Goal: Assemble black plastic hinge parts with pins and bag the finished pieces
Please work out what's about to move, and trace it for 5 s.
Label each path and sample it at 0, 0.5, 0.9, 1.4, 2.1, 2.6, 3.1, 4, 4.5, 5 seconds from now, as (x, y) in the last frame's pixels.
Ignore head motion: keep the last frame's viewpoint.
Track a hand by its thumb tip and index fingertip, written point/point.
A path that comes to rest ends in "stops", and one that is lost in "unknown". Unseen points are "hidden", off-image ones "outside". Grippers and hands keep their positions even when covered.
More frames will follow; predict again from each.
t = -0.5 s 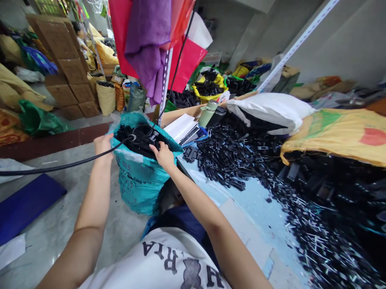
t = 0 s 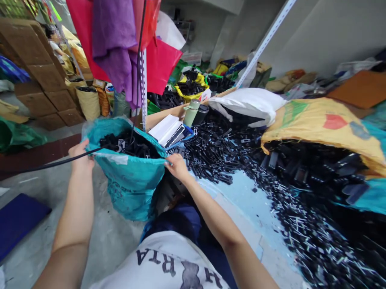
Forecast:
open teal woven sack: (128, 170) (135, 171) (135, 171) (136, 174) (142, 173) stops
short black hinge link: hidden hidden hidden hidden hidden hidden hidden (246, 195) (257, 210) (272, 217)
wide black hinge body: hidden hidden hidden hidden hidden hidden (280, 161) (259, 232) (271, 230) (282, 238)
left hand: (91, 140)/(88, 146) (166, 202)/(162, 192) (148, 203)/(147, 192) (140, 150)/(140, 150) (202, 210)/(209, 208) (231, 183)/(233, 180) (246, 194)/(239, 187) (253, 204)/(250, 198) (263, 215)/(264, 209) (273, 220)/(279, 216)
right hand: (163, 165)/(165, 167) (204, 181)/(205, 175) (216, 197)/(215, 192) (220, 202)/(218, 198) (204, 168)/(204, 162) (257, 173)/(259, 169) (274, 166)/(280, 165) (266, 253)/(250, 233) (273, 220)/(269, 206) (277, 229)/(275, 212)

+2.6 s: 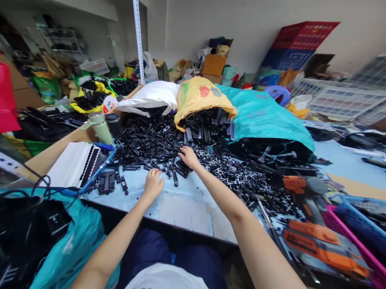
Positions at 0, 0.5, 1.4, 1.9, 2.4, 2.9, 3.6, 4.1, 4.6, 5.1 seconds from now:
short black hinge link: hidden hidden (176, 184) (185, 193) (192, 194) (192, 204) (191, 219) (198, 221) (197, 226) (166, 191)
wide black hinge body: hidden (190, 134) (197, 205) (198, 203) (204, 206) (204, 207) (213, 225) (225, 214) (216, 223) outside
left hand: (162, 178)/(163, 174) (180, 177)/(173, 175) (180, 188)/(178, 183) (187, 195)/(188, 187) (192, 197)/(195, 188) (192, 199)/(196, 202) (186, 216)/(180, 224) (187, 220)/(180, 227) (198, 229)/(191, 232) (171, 192)/(169, 190)
right hand: (179, 154)/(179, 149) (188, 140)/(192, 137) (207, 219)/(192, 212) (194, 194)/(191, 181) (198, 202)/(194, 185) (202, 205)/(197, 187) (206, 235)/(206, 217) (222, 222)/(225, 217) (203, 235)/(207, 223) outside

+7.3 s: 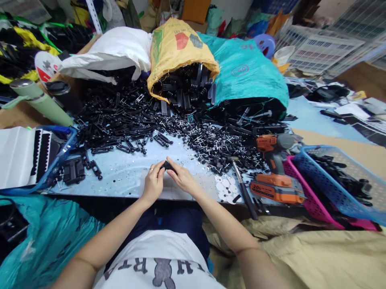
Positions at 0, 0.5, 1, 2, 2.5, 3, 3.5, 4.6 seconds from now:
short black hinge link: (163, 167) (158, 189) (154, 190) (154, 190) (154, 190) (154, 190) (155, 188) hidden
wide black hinge body: (171, 169) (171, 174) (165, 177) (166, 181) (170, 176) (170, 176) (168, 177) (171, 194)
long thin black hinge arm: hidden hidden (203, 142) (180, 185) (187, 185) (189, 185) (189, 185) (192, 200)
small metal pin: hidden hidden hidden hidden hidden (175, 149) (154, 173) hidden
small metal pin: hidden hidden hidden hidden hidden (194, 152) (183, 169) hidden
left hand: (161, 170)/(165, 162) (159, 174)/(169, 169) (158, 159)/(160, 153) (177, 191)/(174, 177) (186, 152)/(184, 149) (174, 152)/(173, 150) (154, 174)/(155, 168) (178, 190)/(169, 188)
right hand: (170, 168)/(167, 156) (230, 131)/(228, 128) (214, 149)/(217, 144) (179, 189)/(183, 185) (185, 188)/(188, 183) (198, 157)/(195, 155) (185, 176)/(182, 174) (196, 209)/(201, 196)

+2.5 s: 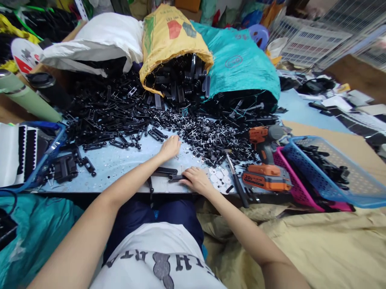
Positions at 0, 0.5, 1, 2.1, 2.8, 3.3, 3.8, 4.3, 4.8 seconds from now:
wide black hinge body: (165, 171) (165, 171) (163, 171) (166, 188) (163, 155) (156, 145) stops
long thin black hinge arm: (181, 178) (182, 178) (182, 178) (186, 192) hidden hidden hidden hidden hidden
short black hinge link: hidden hidden hidden hidden hidden hidden (144, 160) (150, 168) (148, 167)
wide black hinge body: hidden hidden hidden hidden hidden (180, 98) (178, 166) (165, 174) (167, 171)
small metal pin: hidden (169, 144) (148, 168) hidden hidden hidden hidden hidden hidden
small metal pin: hidden (188, 146) (177, 163) hidden hidden hidden hidden hidden hidden
left hand: (180, 146)/(178, 143) (168, 147)/(168, 144) (148, 169)/(150, 163) (172, 184)/(163, 182) (174, 162)/(169, 147) (134, 134)/(135, 131) (137, 164)/(140, 159) (148, 173)/(148, 174) (148, 172)/(147, 164)
right hand: (180, 181)/(183, 176) (192, 150)/(190, 149) (179, 170)/(177, 168) (190, 200)/(195, 188) (181, 111)/(183, 107) (181, 103)/(183, 104) (192, 176)/(185, 171) (168, 174)/(167, 165) (171, 171)/(164, 168)

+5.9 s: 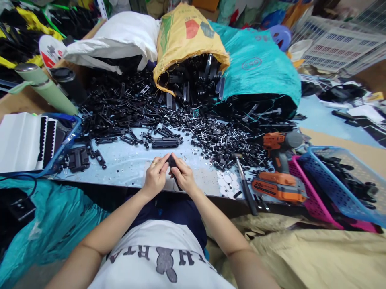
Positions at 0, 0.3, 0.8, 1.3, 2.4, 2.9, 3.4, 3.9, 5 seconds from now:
short black hinge link: (166, 162) (163, 160) (161, 187) hidden hidden (163, 175) (163, 175) (163, 175) hidden
long thin black hinge arm: hidden hidden hidden (180, 169) (180, 172) (194, 176) stops
small metal pin: hidden hidden hidden hidden hidden hidden (191, 150) (186, 163) hidden
left hand: (166, 164)/(171, 154) (164, 164)/(165, 152) (166, 171)/(172, 164) (174, 153)/(175, 154) (185, 170)/(183, 159) (190, 136)/(188, 138) (161, 155)/(158, 159) (162, 161)/(158, 156) (182, 177)/(174, 171)
right hand: (172, 168)/(170, 153) (185, 151)/(182, 143) (241, 120)/(239, 115) (187, 175)/(187, 165) (188, 176)/(190, 171) (197, 148)/(195, 145) (194, 153)/(191, 152) (189, 165)/(185, 165) (193, 180)/(201, 175)

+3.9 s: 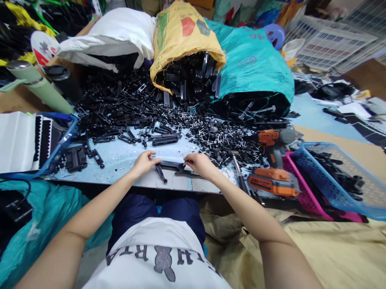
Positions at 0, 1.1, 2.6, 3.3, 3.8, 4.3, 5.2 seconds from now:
wide black hinge body: (171, 165) (178, 170) (156, 144) stops
short black hinge link: hidden hidden hidden (158, 152) (161, 153) (158, 157) (162, 180)
wide black hinge body: hidden hidden (186, 94) (171, 160) (170, 159) (166, 159) (174, 167)
left hand: (161, 160)/(156, 155) (180, 175)/(173, 170) (125, 122)/(125, 117) (158, 155)/(162, 149) (160, 157)/(163, 147) (158, 156)/(159, 149) (165, 168)/(172, 164)
right hand: (187, 164)/(184, 164) (192, 177)/(200, 173) (189, 100)/(187, 105) (173, 165)/(170, 155) (169, 164)/(167, 149) (167, 165)/(162, 153) (207, 117)/(210, 113)

